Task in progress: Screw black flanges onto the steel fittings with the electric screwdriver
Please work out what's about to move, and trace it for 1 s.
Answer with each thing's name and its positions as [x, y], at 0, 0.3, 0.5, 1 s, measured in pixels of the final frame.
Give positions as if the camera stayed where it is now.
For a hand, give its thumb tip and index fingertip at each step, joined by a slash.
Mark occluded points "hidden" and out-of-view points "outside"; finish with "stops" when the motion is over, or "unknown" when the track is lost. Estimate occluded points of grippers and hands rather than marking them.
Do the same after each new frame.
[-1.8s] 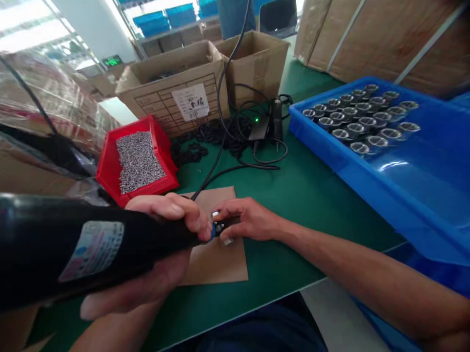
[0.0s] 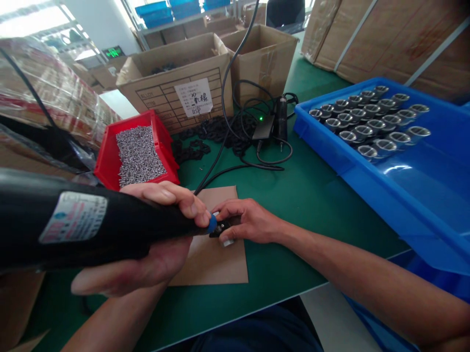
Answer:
black electric screwdriver: [103, 221] [108, 229] [111, 232] [113, 233]

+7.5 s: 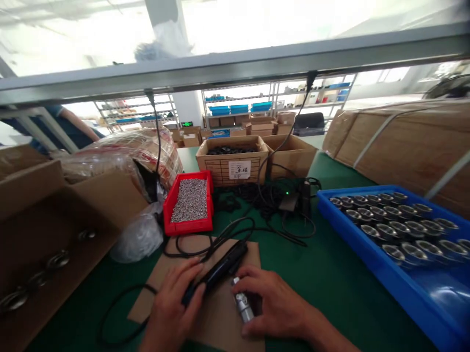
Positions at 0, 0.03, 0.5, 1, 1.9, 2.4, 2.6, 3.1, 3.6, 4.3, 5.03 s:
steel fitting: [242, 302] [241, 303] [244, 301] [250, 305] [252, 284] [253, 288] [251, 293] [249, 291] [247, 293] [244, 294] [238, 294]
black flange: hidden hidden hidden hidden [249, 281] [249, 279] [254, 284] [249, 285] [246, 287] [244, 288] [239, 288]
left hand: [199, 281]/[202, 264] [196, 273]/[198, 257] [223, 207]/[224, 202] unknown
right hand: [248, 338]/[234, 294] [248, 338]/[234, 294] [254, 338]/[236, 294] [258, 336]/[239, 292] [240, 294]/[249, 276] [256, 315]/[239, 264] [251, 313]/[239, 265] [248, 317]/[241, 270] [246, 323]/[239, 272] [207, 218]/[206, 214] [183, 197]/[187, 196]

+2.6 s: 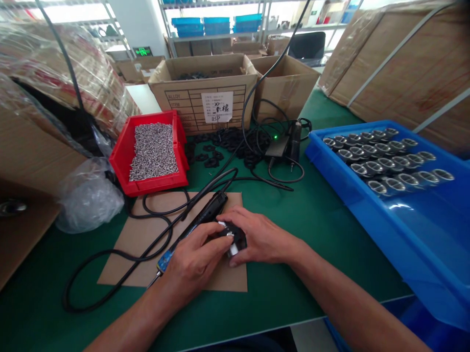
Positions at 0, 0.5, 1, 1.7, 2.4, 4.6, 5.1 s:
steel fitting: [232, 243] [230, 243] [228, 244] [224, 247] [217, 248] hidden hidden
black flange: [235, 235] [229, 237] [226, 239] [224, 241] [218, 242] hidden hidden
left hand: [220, 247]/[231, 239] [218, 247]/[224, 232] [222, 247]/[223, 234] [223, 251]/[224, 237] [216, 255]/[218, 239] unknown
right hand: [232, 261]/[218, 219] [229, 266]/[220, 224] [226, 271]/[218, 225] [158, 167]/[159, 161] [130, 144]/[139, 144] [110, 149]/[107, 147] unknown

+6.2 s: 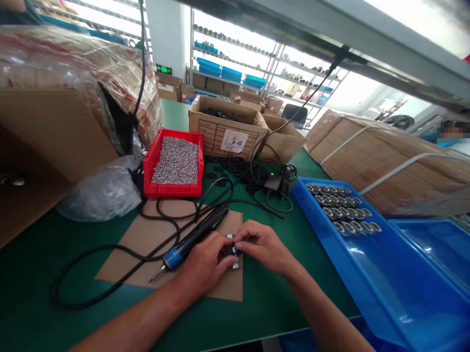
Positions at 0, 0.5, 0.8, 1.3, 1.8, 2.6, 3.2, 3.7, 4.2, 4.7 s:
black electric screwdriver: [195, 240] [195, 240] [195, 240] [195, 240] [195, 240] [195, 240] [211, 224] [202, 223] [210, 193] [205, 208]
steel fitting: [233, 254] [233, 253] [232, 253] [232, 254] [232, 253] [235, 254] [239, 252] [245, 254] stops
black flange: [232, 250] [232, 251] [233, 249] [233, 248] [233, 248] [232, 251] [239, 248] [244, 250] [248, 249] [250, 248]
left hand: [233, 258]/[234, 248] [233, 257]/[234, 249] [233, 257]/[233, 247] [230, 261]/[231, 246] [232, 258]/[233, 246] [234, 257]/[232, 250] [224, 249]/[234, 238] [221, 234]/[217, 214] [288, 237]/[271, 213] [276, 256]/[275, 226]
right hand: [238, 245]/[237, 244] [233, 245]/[236, 240] [221, 197]/[223, 194] [173, 167]/[176, 166] [202, 163]/[199, 161] [233, 250]/[232, 246] [240, 262]/[236, 241] [244, 263]/[239, 242] stops

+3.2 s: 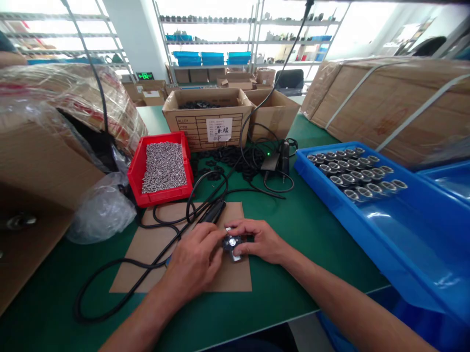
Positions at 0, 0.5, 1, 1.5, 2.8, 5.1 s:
black electric screwdriver: [206, 221] [197, 222] [168, 196] [167, 212] [165, 208] hidden
steel fitting: [234, 245] [237, 246] [241, 245] [240, 243] [240, 247] [412, 183]
black flange: [233, 242] [238, 242] [242, 240] [245, 239] [242, 241] hidden
left hand: [216, 246]/[225, 232] [211, 231]/[206, 211] [236, 233]/[236, 203] [210, 263]/[244, 216] [220, 251]/[236, 206] unknown
right hand: [235, 255]/[229, 234] [239, 256]/[233, 235] [241, 255]/[234, 237] [240, 255]/[233, 235] [238, 254]/[233, 238] [450, 183]/[456, 181]

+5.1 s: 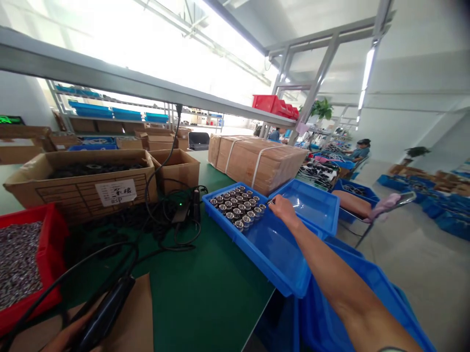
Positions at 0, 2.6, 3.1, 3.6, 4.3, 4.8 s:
right hand: [272, 204]/[275, 202] outside outside outside outside outside/[89, 346]

